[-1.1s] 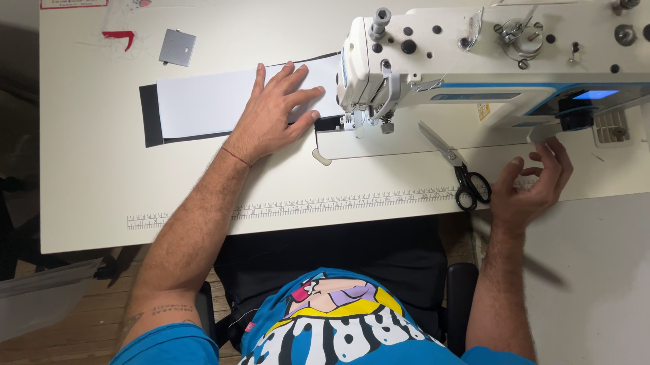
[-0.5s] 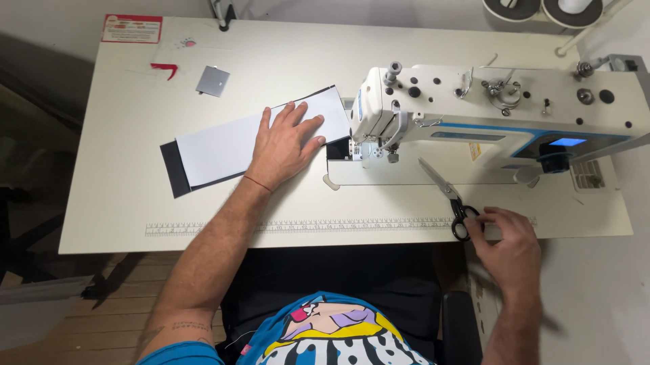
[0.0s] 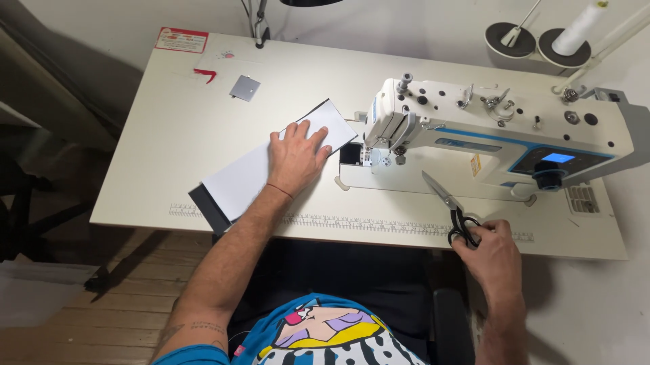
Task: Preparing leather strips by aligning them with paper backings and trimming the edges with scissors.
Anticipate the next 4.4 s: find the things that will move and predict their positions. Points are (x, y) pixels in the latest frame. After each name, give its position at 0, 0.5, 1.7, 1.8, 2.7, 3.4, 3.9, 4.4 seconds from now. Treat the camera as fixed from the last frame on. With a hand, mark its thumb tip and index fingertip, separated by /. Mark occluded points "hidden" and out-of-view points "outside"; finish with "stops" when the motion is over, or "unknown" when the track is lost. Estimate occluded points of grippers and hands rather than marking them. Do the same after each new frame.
black leather strip with white backing: (274, 168) (279, 177) (295, 193) (295, 193) (270, 188) (258, 184) (260, 206) (344, 199)
black-handled scissors: (454, 211) (388, 213) (343, 166) (343, 166) (478, 221) (466, 219) (466, 219) hidden
left hand: (328, 146)/(326, 132) (321, 156)/(313, 138) (298, 126)/(293, 126) (298, 124)/(292, 125) (313, 134)/(310, 126) (219, 232)/(208, 256) (254, 213)/(279, 195) (283, 210)/(299, 191)
right hand: (457, 237)/(469, 233) (385, 233)/(386, 251) (347, 166)/(336, 197) (346, 167)/(336, 197) (481, 250)/(489, 241) (293, 230)/(289, 189) (267, 218)/(292, 238) (476, 224)/(471, 220)

